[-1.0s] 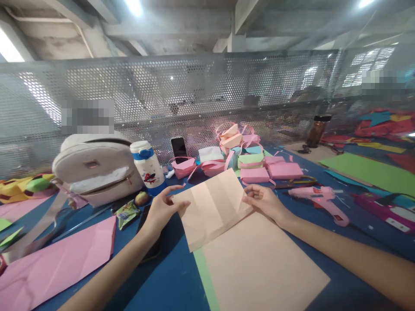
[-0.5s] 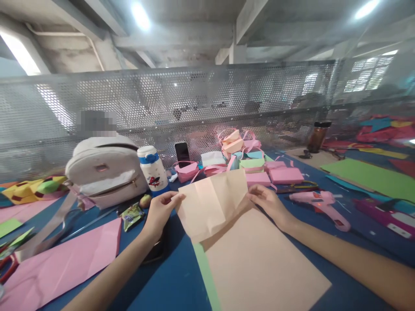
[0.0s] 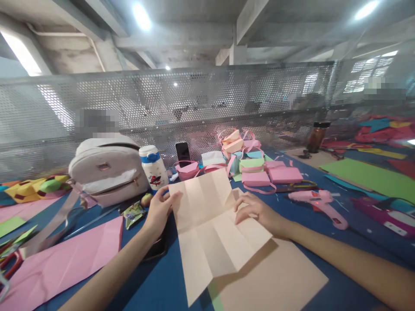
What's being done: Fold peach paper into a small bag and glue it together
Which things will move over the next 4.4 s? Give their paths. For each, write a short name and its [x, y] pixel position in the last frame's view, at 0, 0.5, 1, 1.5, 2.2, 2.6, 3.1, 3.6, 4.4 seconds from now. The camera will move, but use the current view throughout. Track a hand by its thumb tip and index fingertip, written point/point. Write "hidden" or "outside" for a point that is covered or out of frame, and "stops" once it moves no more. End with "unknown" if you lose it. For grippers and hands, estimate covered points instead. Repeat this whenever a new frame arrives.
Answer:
creased peach paper: [213, 226] [211, 228] [216, 230] [226, 220] [224, 222] [225, 225] [225, 227] [228, 228] [235, 226]
left hand: [182, 191]/[178, 188] [194, 201]/[194, 200] [197, 203]/[199, 202] [205, 211]/[203, 208] [204, 210]/[201, 213] [205, 214]/[201, 220] [204, 217]/[201, 218] [209, 212]/[209, 213] [213, 220]/[203, 221]
right hand: [240, 217]/[237, 225] [241, 230]/[231, 234] [244, 197]/[234, 188] [242, 202]/[241, 206] [239, 205]/[237, 208] [237, 210]/[238, 211] [236, 210]/[238, 213] [236, 211]/[239, 214] [239, 202]/[239, 199]

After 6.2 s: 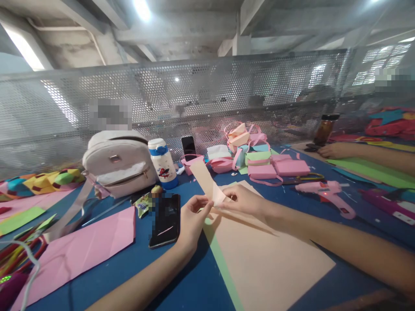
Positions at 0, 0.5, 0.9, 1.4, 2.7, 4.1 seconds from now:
creased peach paper: [220, 200] [222, 202] [226, 201] [228, 206] [229, 207] [231, 209]
left hand: [216, 200]/[210, 202] [214, 202]/[217, 194] [217, 204]/[217, 191] [217, 204]/[214, 186] [214, 205]/[220, 189] [215, 209]/[222, 188]
right hand: [217, 204]/[227, 209] [215, 207]/[222, 211] [216, 203]/[216, 207] [217, 197]/[211, 203] [217, 202]/[212, 210] [217, 204]/[211, 207]

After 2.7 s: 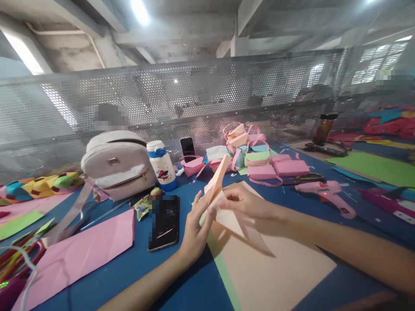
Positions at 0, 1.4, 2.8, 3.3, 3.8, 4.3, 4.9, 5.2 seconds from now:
creased peach paper: [228, 209] [231, 211] [220, 195] [223, 201] [223, 204] [237, 218] [241, 217] [244, 221]
left hand: [214, 208]/[219, 191] [214, 211]/[220, 189] [214, 216]/[197, 179] [214, 209]/[193, 177] [218, 210]/[200, 179] [222, 205]/[219, 185] [217, 200]/[223, 198] [222, 208]/[232, 215]
right hand: [215, 204]/[211, 212] [216, 206]/[210, 209] [217, 197]/[219, 201] [216, 196]/[208, 199] [218, 195]/[213, 199] [215, 195]/[220, 211] [220, 195]/[216, 200] [220, 201]/[211, 191]

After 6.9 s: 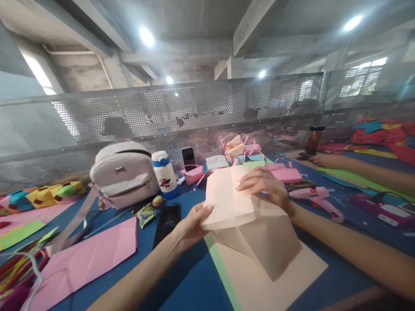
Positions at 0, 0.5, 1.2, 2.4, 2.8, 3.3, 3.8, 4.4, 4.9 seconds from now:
creased peach paper: [245, 216] [252, 221] [233, 199] [233, 202] [234, 200] [230, 196] [228, 214] [236, 215] [238, 216]
left hand: [214, 206]/[221, 204] [223, 223]/[228, 212] [211, 215]/[220, 197] [207, 219]/[211, 209] [213, 213]/[209, 216] [228, 224]/[217, 183] [228, 229]/[226, 194] [227, 225]/[215, 191] [221, 215]/[218, 195]
right hand: [250, 193]/[247, 197] [256, 200]/[252, 198] [266, 202]/[255, 205] [262, 194]/[256, 199] [275, 204]/[260, 211] [242, 206]/[238, 212] [228, 216]/[224, 218] [221, 203]/[220, 213] [216, 203]/[215, 213]

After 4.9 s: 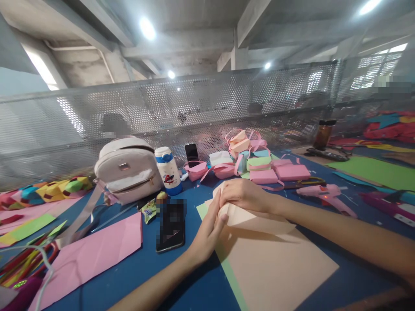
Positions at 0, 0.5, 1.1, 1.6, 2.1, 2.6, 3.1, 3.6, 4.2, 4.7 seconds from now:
creased peach paper: [244, 213] [244, 214] [247, 217] [247, 216] [245, 210] [234, 200] [231, 206] [231, 200] [229, 196] [229, 201]
left hand: [226, 212]/[223, 192] [228, 217]/[227, 195] [230, 217]/[229, 197] [228, 215]/[229, 196] [227, 214]/[229, 198] [228, 206]/[226, 212] [226, 209]/[223, 216] [227, 211]/[225, 217] [228, 208]/[226, 199] [227, 214]/[226, 189]

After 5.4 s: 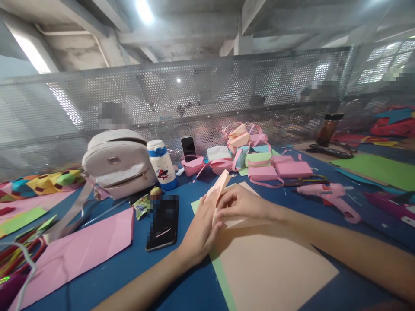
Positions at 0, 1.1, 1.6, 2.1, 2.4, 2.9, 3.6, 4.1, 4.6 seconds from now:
creased peach paper: [226, 200] [224, 201] [225, 203] [230, 209] [231, 212] [228, 208] [223, 199] [232, 206] [240, 209]
left hand: [223, 222]/[224, 194] [221, 221]/[229, 211] [221, 219]/[227, 204] [222, 221]/[228, 198] [220, 218]/[231, 205] [210, 206]/[218, 191] [205, 204]/[213, 192] [205, 206]/[216, 196] [210, 201]/[223, 201]
right hand: [215, 216]/[218, 220] [215, 218]/[214, 214] [217, 209]/[223, 213] [219, 210]/[225, 210] [217, 214]/[224, 216] [217, 205]/[221, 195] [221, 207]/[223, 212] [220, 196]/[224, 200] [222, 196]/[217, 170]

